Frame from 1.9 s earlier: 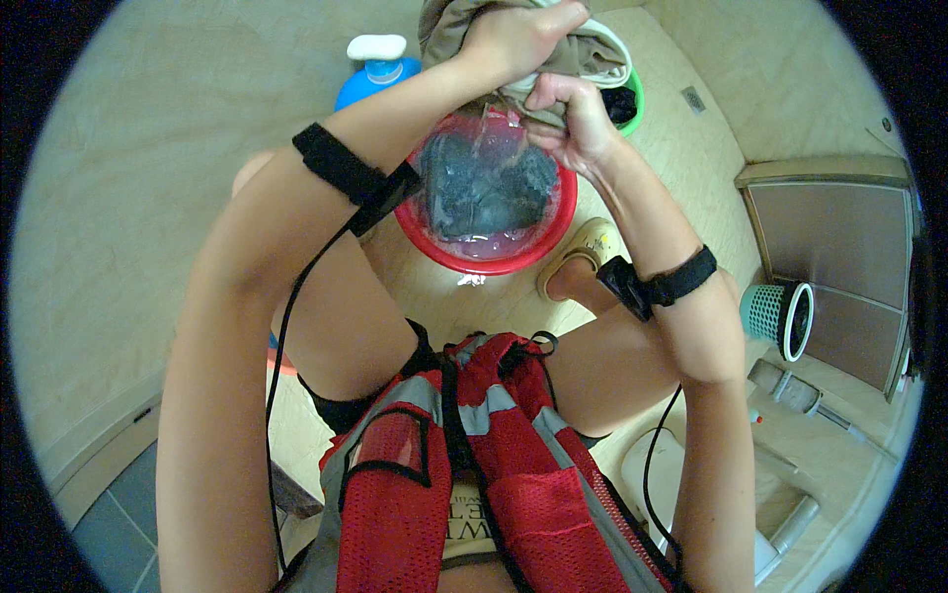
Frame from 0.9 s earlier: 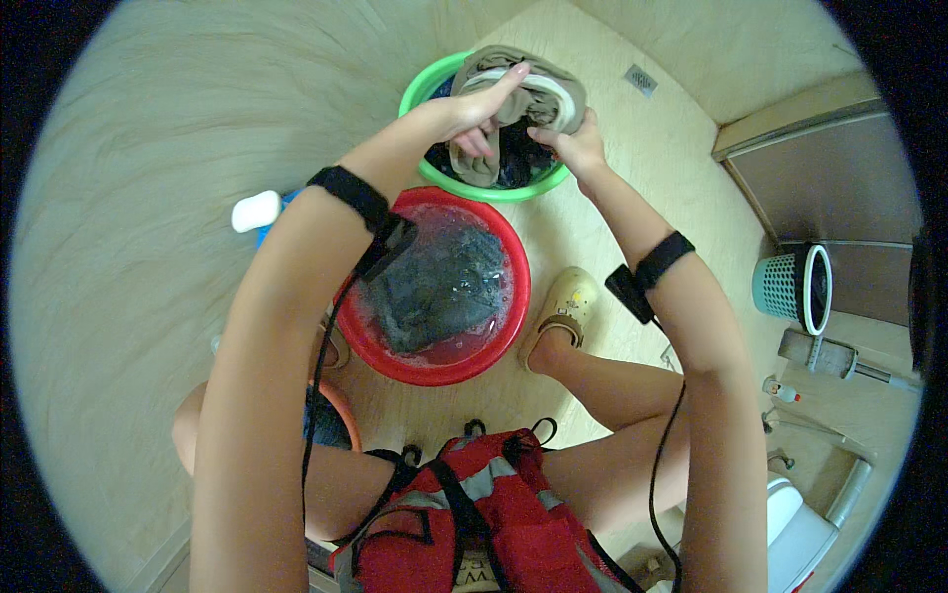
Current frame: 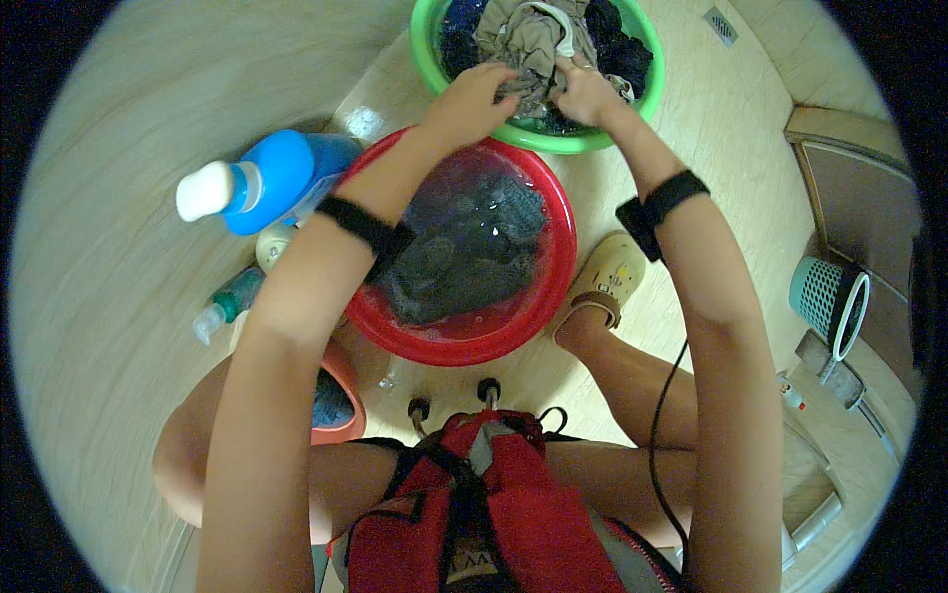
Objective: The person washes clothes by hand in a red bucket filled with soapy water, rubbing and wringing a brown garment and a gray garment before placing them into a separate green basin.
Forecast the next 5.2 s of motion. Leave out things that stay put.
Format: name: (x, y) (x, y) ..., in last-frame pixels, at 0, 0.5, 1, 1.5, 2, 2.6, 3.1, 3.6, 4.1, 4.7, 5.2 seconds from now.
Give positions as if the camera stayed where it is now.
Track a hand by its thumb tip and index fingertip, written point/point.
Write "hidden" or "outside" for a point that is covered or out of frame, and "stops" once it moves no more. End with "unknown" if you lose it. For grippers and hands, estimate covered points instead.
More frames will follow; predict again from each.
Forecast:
brown garment with white trim: (536, 47) (522, 175) stops
gray garment: (459, 249) (450, 253) (460, 282) (405, 526) (336, 420) (384, 573) outside outside (445, 306) (450, 254) (447, 246)
left hand: (513, 97)/(514, 75) (434, 272)/(425, 227) (467, 302)/(453, 236) (482, 432)/(453, 353) (290, 501)/(258, 422) unknown
right hand: (557, 91)/(558, 60) (512, 228)/(492, 190) (513, 273)/(520, 249) (388, 440)/(401, 402) (427, 332)/(449, 256) (794, 266)/(783, 267) unknown

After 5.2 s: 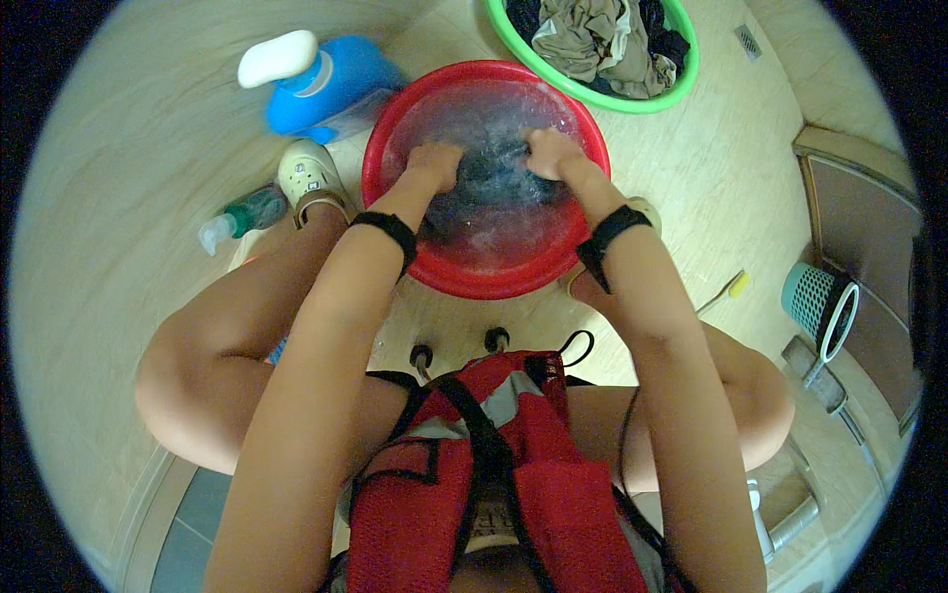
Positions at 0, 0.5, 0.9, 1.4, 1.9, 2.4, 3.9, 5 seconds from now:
gray garment: (489, 170) (491, 168) (496, 196) (499, 248) (537, 197) (531, 160) (522, 214) (460, 311)
left hand: (447, 175)/(460, 144) (459, 222)/(428, 198) (487, 214)/(471, 178) (525, 116)/(536, 139) (465, 98)/(487, 142) (492, 37)/(527, 48) (596, 41)/(603, 78) (414, 393)/(590, 174)
right hand: (524, 162)/(526, 149) (543, 156)/(561, 142) (534, 164)/(547, 145) (541, 310)/(576, 251) (623, 129)/(589, 127) (620, 64)/(611, 49) (607, 74)/(608, 125) (508, 257)/(488, 206)

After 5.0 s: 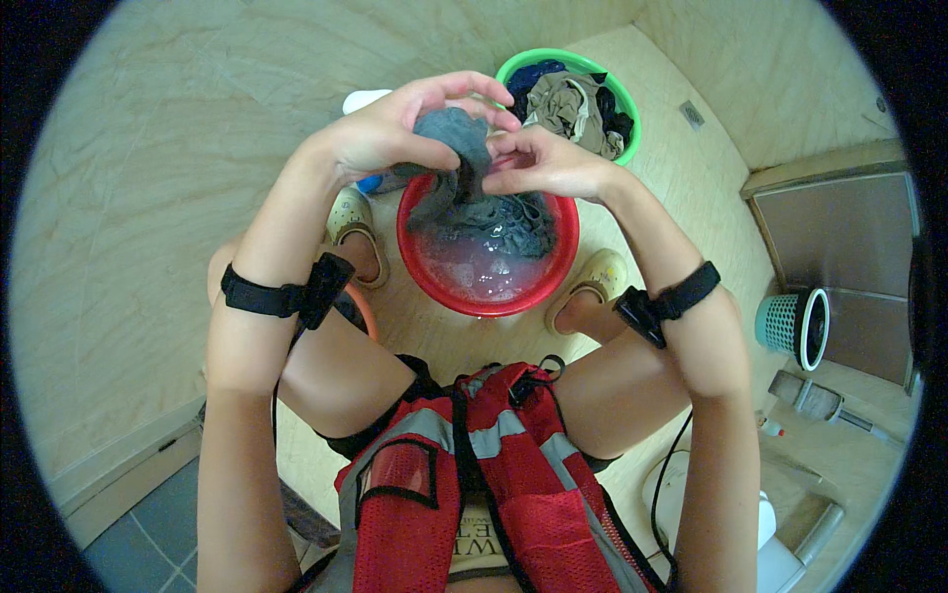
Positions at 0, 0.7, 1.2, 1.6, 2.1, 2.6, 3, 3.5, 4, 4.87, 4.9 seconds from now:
gray garment: (471, 185) (532, 168) (521, 183) (521, 167) (509, 184) (527, 184) (541, 129) (554, 173) (501, 189) (540, 206) (544, 206)
left hand: (456, 168)/(507, 103) (493, 30)/(536, 57) (526, 47)/(548, 82) (532, 141)/(532, 113) (484, 41)/(526, 62) (507, 57)/(544, 78) (517, 28)/(544, 63) (533, 77)/(574, 96) (523, 74)/(556, 96) (534, 85)/(564, 97) (526, 87)/(554, 97)
right hand: (493, 179)/(484, 165) (533, 18)/(529, 62) (544, 45)/(539, 82) (542, 126)/(523, 125) (476, 77)/(524, 109) (501, 65)/(529, 107) (625, 37)/(597, 41) (533, 36)/(556, 92) (548, 61)/(548, 90) (547, 54)/(548, 74) (551, 55)/(552, 76)

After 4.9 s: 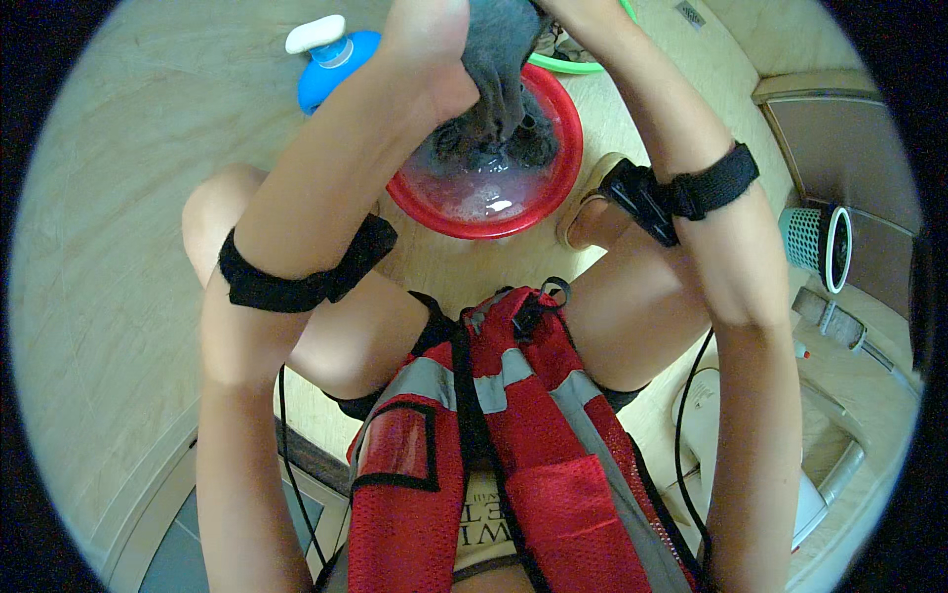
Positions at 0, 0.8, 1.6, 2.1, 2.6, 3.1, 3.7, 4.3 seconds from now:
gray garment: (499, 86) (486, 40) (489, 59) (480, 28) (466, 38) (482, 57) (470, 22) (470, 48)

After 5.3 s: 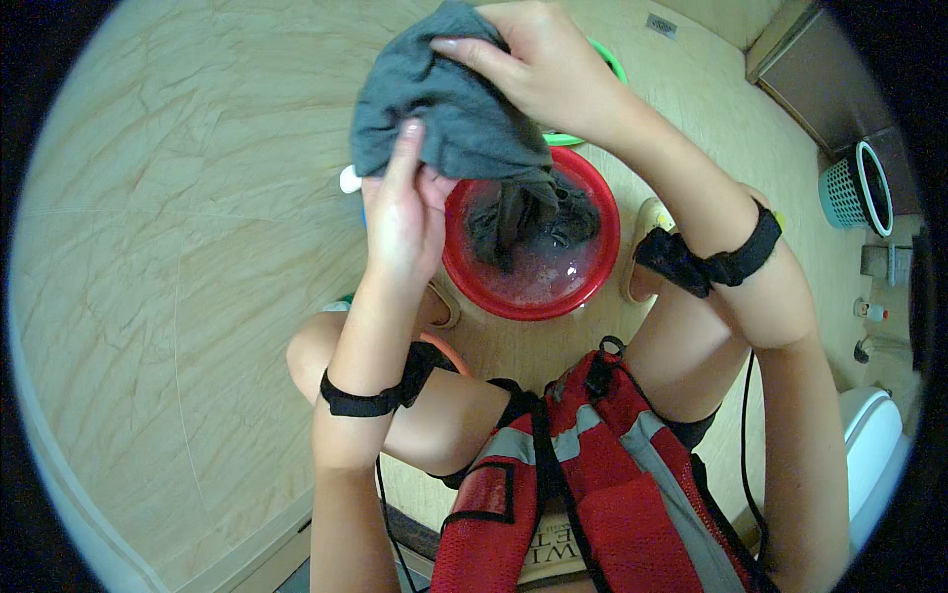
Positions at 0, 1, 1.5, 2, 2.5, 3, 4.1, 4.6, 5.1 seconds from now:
gray garment: (471, 133) (485, 156) (467, 132) (511, 205) (507, 146) (500, 163) (497, 176) stops
left hand: (380, 121)/(416, 97) (406, 98)/(469, 74) (427, 87)/(427, 63) (391, 87)/(458, 62) (432, 54)/(487, 46) (409, 69)/(468, 76) unknown
right hand: (452, 34)/(458, 46) (451, 57)/(452, 84) (464, 8)/(453, 35) (389, 81)/(442, 83) (449, 32)/(498, 64) (432, 50)/(481, 87) (432, 72)/(476, 102) stops

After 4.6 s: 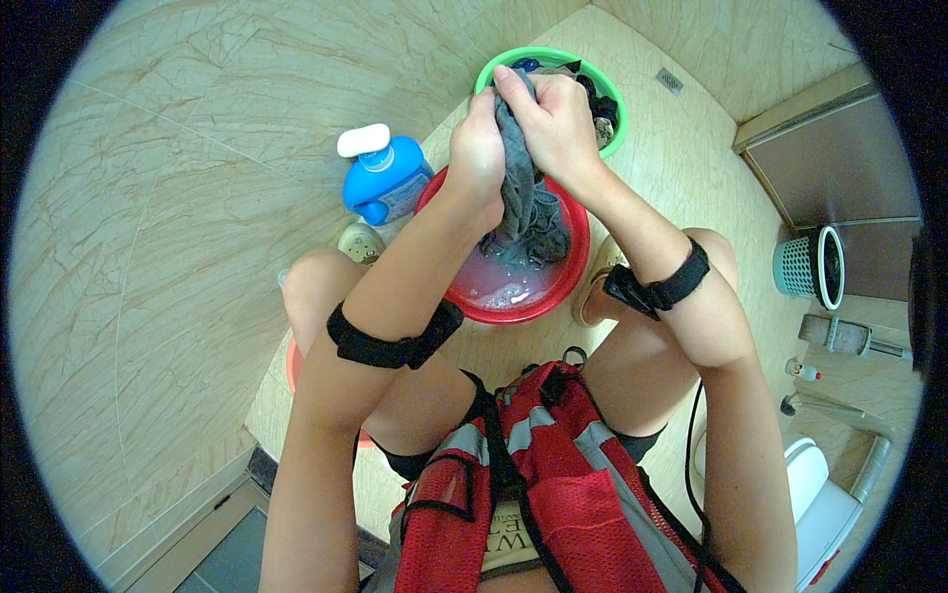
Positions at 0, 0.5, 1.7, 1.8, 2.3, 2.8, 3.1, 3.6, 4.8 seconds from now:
gray garment: (518, 181) (519, 179) (503, 212) (522, 178) (500, 138) (559, 121) (519, 189) (514, 215) (533, 189)
left hand: (486, 88)/(528, 93) (489, 88)/(530, 91) (475, 80)/(519, 98) (496, 85)/(536, 100) (432, 70)/(491, 59) (539, 111)/(551, 98) (494, 98)/(531, 99) (497, 95)/(533, 104) (512, 101)/(544, 119)
right hand: (497, 73)/(515, 108) (498, 73)/(516, 107) (481, 92)/(509, 125) (504, 78)/(525, 114) (547, 150)/(526, 135) (620, 38)/(604, 37) (497, 116)/(528, 127) (484, 113)/(523, 133) (488, 61)/(534, 103)

